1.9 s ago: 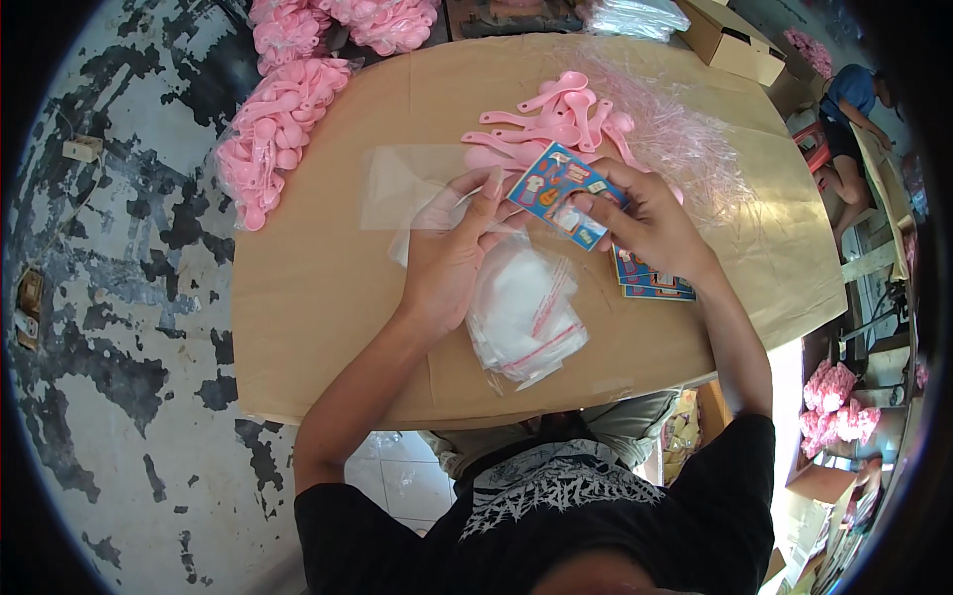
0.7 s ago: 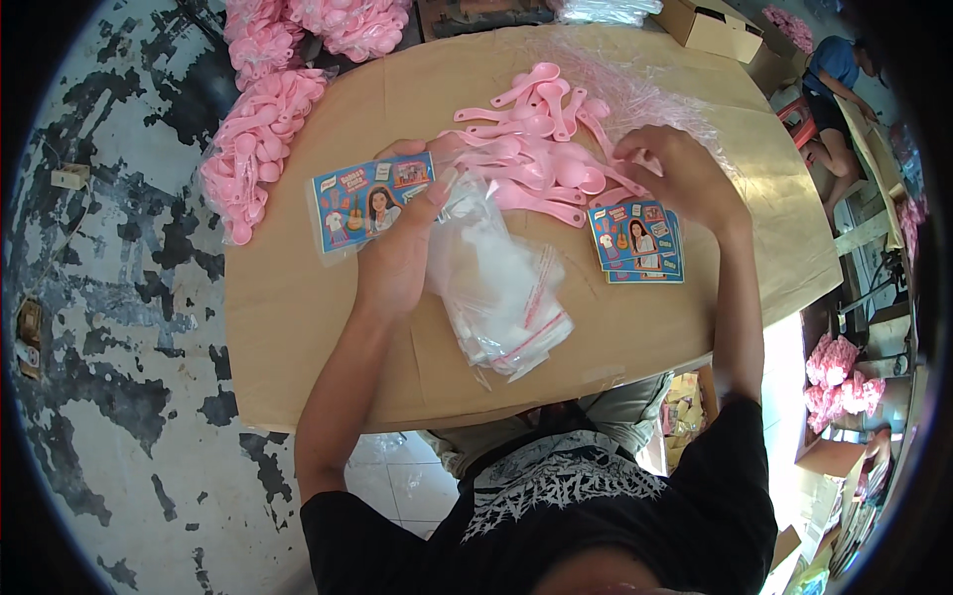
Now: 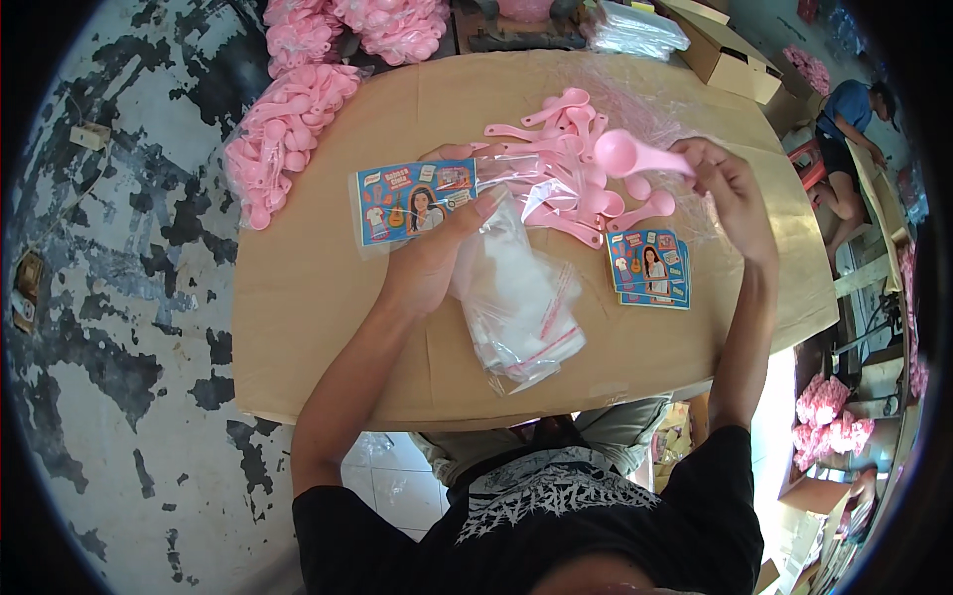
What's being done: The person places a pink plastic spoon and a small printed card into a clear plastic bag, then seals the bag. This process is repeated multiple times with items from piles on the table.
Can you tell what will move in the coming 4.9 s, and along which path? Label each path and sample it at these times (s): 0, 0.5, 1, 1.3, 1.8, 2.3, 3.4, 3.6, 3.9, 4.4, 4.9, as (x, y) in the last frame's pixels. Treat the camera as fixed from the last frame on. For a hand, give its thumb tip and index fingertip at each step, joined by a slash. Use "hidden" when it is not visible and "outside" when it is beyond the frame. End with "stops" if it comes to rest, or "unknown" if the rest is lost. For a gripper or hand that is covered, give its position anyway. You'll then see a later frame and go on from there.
clear plastic bag: (447, 198) (507, 207) (531, 198) (524, 269) (498, 292) (498, 270) (523, 260) (531, 263) (534, 255) (528, 267) (687, 268)
blue printed card with yellow back: (417, 199) (484, 206) (538, 218) (526, 308) (496, 323) (499, 299) (522, 281) (530, 278) (534, 270) (527, 279) (691, 280)
pink plastic spoon: (643, 156) (534, 202) (507, 197) (507, 245) (485, 259) (480, 230) (511, 216) (515, 218) (502, 213) (513, 216) (659, 218)
left hand: (488, 201)/(469, 148) (501, 217)/(503, 166) (547, 244)/(536, 187) (506, 232)/(535, 212) (478, 210)/(492, 187) (463, 178)/(494, 172) (494, 203)/(513, 193) (496, 201)/(513, 187) (500, 207)/(511, 192) (506, 233)/(496, 229) (469, 245)/(467, 196)
right hand: (690, 154)/(670, 155) (617, 194)/(607, 184) (527, 131)/(536, 114) (525, 170)/(508, 152) (494, 185)/(497, 168) (690, 76)/(678, 77) (537, 215)/(522, 190) (543, 223)/(524, 201) (555, 200)/(537, 188) (589, 215)/(566, 225) (696, 239)/(675, 215)

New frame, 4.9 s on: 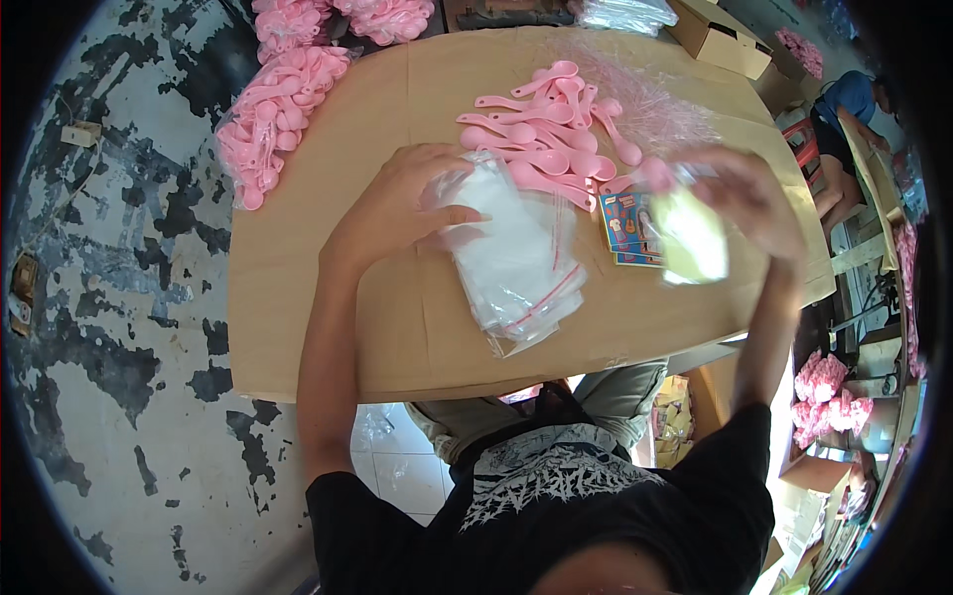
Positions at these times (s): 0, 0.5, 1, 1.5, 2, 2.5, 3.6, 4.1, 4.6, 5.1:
clear plastic bag: hidden hidden (513, 244) (541, 198) (462, 157) (437, 147) (474, 183) (434, 160) (457, 162) (576, 110)
blue printed card with yellow back: (634, 226) (634, 226) (634, 226) (634, 226) (640, 197) (562, 162) (450, 183) (414, 157) (426, 159) (567, 126)
pink plastic spoon: hidden hidden hidden hidden hidden hidden hidden (567, 94) (522, 155) (566, 115)
left hand: (467, 208)/(465, 160) (470, 225)/(479, 189) (493, 236)/(496, 218) (557, 230)/(569, 204) (501, 170)/(511, 159) (492, 158)/(498, 141) (514, 195)/(493, 141) (460, 150)/(442, 112) (454, 144)/(447, 109) (537, 180)/(475, 99)
right hand: (695, 197)/(673, 174) (602, 223)/(598, 199) (542, 207)/(543, 203) (594, 185)/(574, 182) (640, 201)/(633, 187) (576, 174)/(563, 169) (573, 145)/(567, 154) (585, 107)/(579, 99) (561, 146)/(537, 150) (613, 78)/(611, 75)

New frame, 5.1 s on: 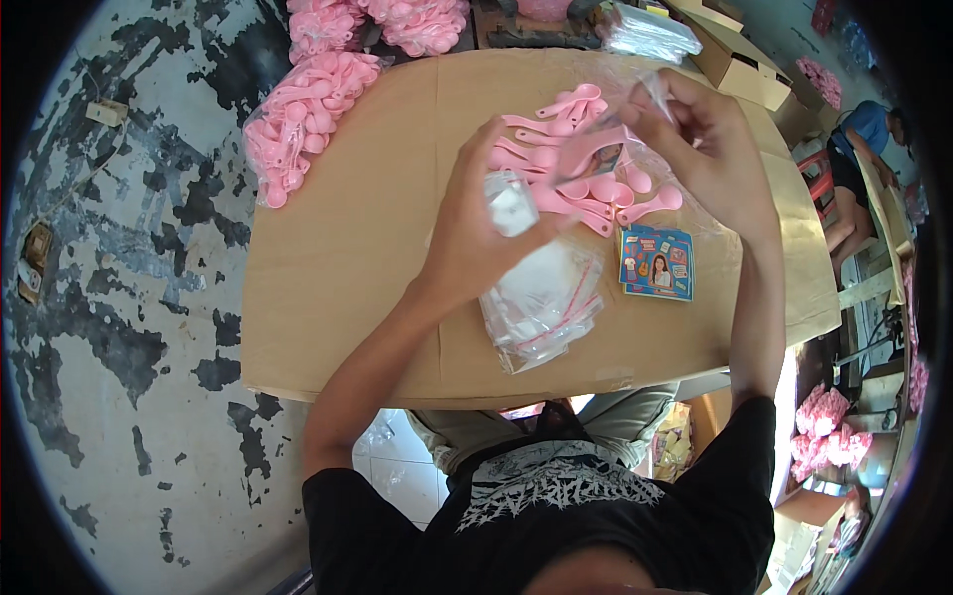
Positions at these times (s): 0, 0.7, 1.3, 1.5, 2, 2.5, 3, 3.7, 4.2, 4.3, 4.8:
clear plastic bag: (599, 141) (544, 189) (566, 247) (556, 239) (555, 274) (546, 228) (544, 216) (555, 218) (548, 236) (546, 237) (560, 229)
blue printed card with yellow back: (590, 158) (554, 218) (572, 268) (559, 268) (556, 294) (551, 253) (550, 237) (557, 231) (547, 242) (545, 243) (560, 236)
pink plastic spoon: (590, 146) (559, 151) (583, 212) (572, 212) (579, 244) (561, 194) (557, 181) (561, 177) (564, 191) (565, 191) hidden
left hand: (558, 206)/(504, 124) (570, 224)/(575, 190) (553, 189)/(569, 180) (548, 179)/(561, 157) (549, 213)/(555, 166) (525, 161)/(538, 148) (514, 155)/(533, 148) (528, 161)/(547, 157) (530, 189)/(540, 192) (525, 191)/(531, 191) (553, 225)/(550, 177)
right hand: (635, 113)/(634, 110) (715, 101)/(710, 94) (591, 179)/(584, 170) (600, 159)/(598, 136) (579, 188)/(582, 169) (721, 153)/(702, 150) (578, 185)/(562, 166) (578, 175)/(560, 163) (601, 205)/(578, 200) (601, 207)/(578, 204) (586, 228)/(564, 163)

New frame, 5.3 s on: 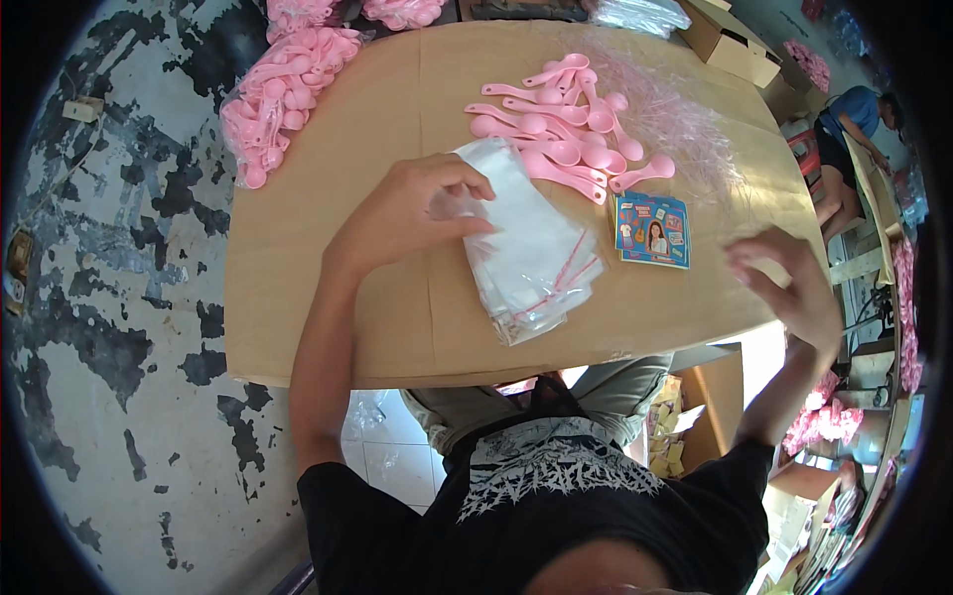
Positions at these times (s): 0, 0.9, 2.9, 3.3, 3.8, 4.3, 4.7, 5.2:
clear plastic bag: hidden (565, 171) (525, 198) (474, 199) (454, 180) (437, 172) (429, 175) (447, 186)
blue printed card with yellow back: (652, 231) (652, 231) (526, 191) (451, 196) (432, 174) (413, 168) (399, 172) (421, 182)
pink plastic spoon: (645, 174) (645, 174) (645, 174) (661, 158) (682, 137) (560, 183) (592, 165) (539, 203)
left hand: (479, 225)/(478, 204) (537, 265)/(540, 238) (539, 204)/(543, 167) (523, 203)/(517, 159) (484, 166)/(477, 124) (496, 168)/(495, 126) (468, 157)/(473, 113) (500, 182)/(494, 133)
right hand: (728, 279)/(724, 246) (605, 161)/(590, 170) (558, 200)/(543, 196) (611, 187)/(605, 180) (670, 157)/(669, 151) (603, 175)/(573, 173) (640, 146)/(616, 156) (579, 187)/(553, 187)

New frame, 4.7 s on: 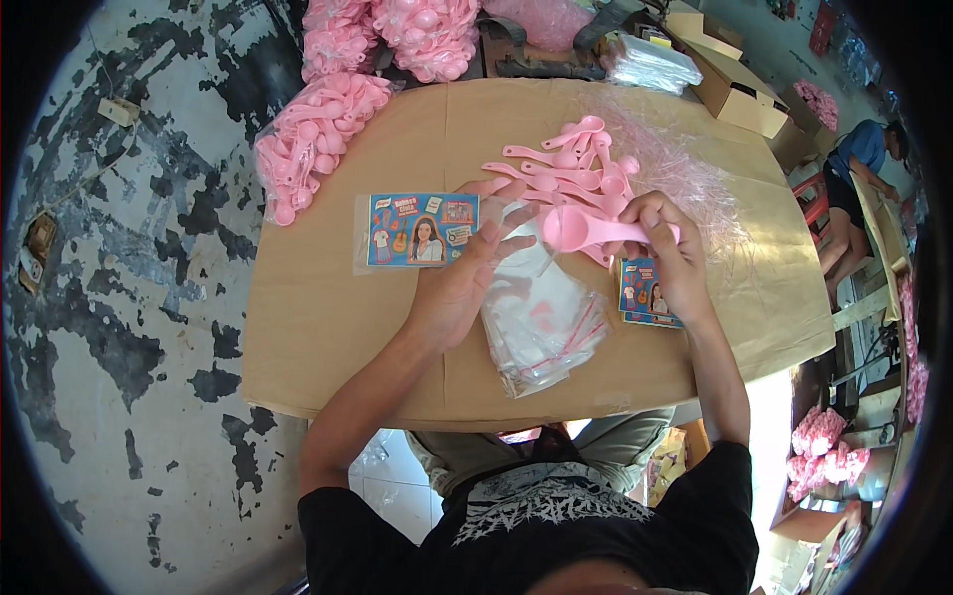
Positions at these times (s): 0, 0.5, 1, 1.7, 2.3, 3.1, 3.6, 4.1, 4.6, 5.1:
clear plastic bag: (450, 234) (466, 245) (471, 246) (501, 246) (696, 151) (614, 199) (620, 192) (590, 226) (590, 197) (563, 160)
blue printed card with yellow back: (423, 231) (443, 241) (448, 242) (473, 243) (669, 150) (621, 228) (627, 221) (594, 253) (605, 221) (577, 180)
pink plastic spoon: (599, 231) (549, 263) (548, 260) (547, 259) (707, 154) (614, 170) (624, 170) (610, 160) (595, 149) (573, 127)
left hand: (485, 221)/(492, 176) (513, 245)/(511, 196) (522, 249)/(518, 201) (520, 244)/(521, 207) (522, 234)/(511, 178) (633, 232)/(645, 191) (602, 143)/(616, 139) (590, 170)/(593, 140) (576, 129)/(588, 127) (548, 98)/(563, 108)
right hand: (644, 211)/(622, 220) (585, 250)/(563, 248) (587, 249)/(556, 245) (586, 253)/(577, 246) (741, 149)/(729, 147) (651, 91)/(636, 74) (634, 120)/(625, 106) (602, 147)/(602, 124) (738, 63)/(720, 63) (680, 97)/(668, 85)

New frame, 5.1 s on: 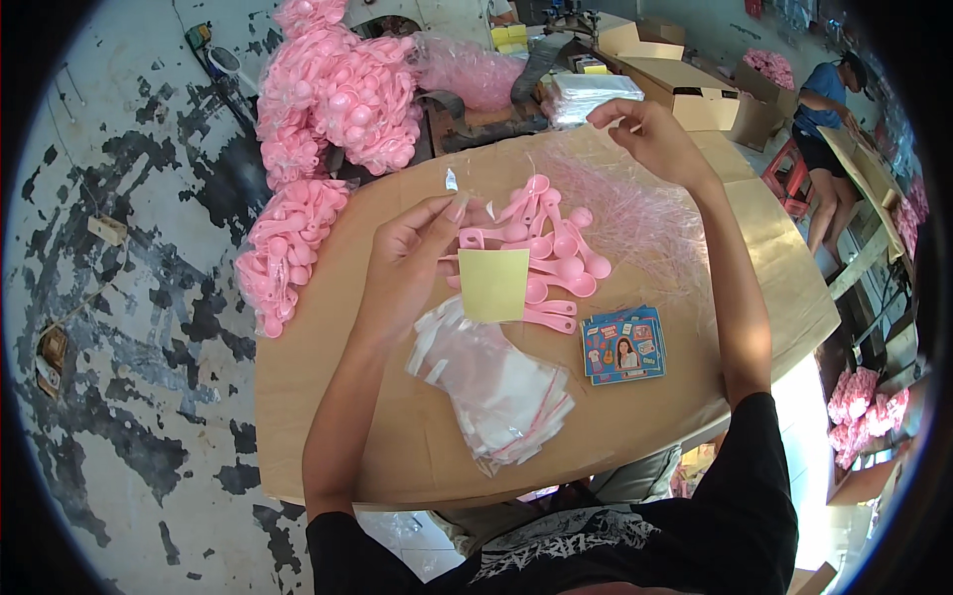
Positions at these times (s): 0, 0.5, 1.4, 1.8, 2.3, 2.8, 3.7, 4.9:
clear plastic bag: (488, 256) (501, 256) (507, 250) (508, 250) (508, 255) (510, 272) (627, 268) hidden
blue printed card with yellow back: (493, 284) (510, 281) (513, 265) (513, 263) (513, 266) (511, 280) (628, 281) hidden
pink plastic spoon: (471, 239) (476, 232) (473, 213) (468, 213) (471, 213) hidden hidden hidden
left hand: (458, 201)/(482, 199) (456, 197)/(474, 179) (458, 205)/(472, 190) (466, 210)/(478, 190) (460, 213)/(477, 194) (459, 230)/(483, 223) (424, 295)/(414, 256) (498, 396)/(483, 397)
right hand: (615, 133)/(601, 124) (512, 238)/(496, 229) (505, 203)/(490, 192) (507, 197)/(494, 185) (517, 196)/(491, 185) (565, 220)/(532, 226) (636, 254)/(613, 220) (542, 342)/(541, 337)

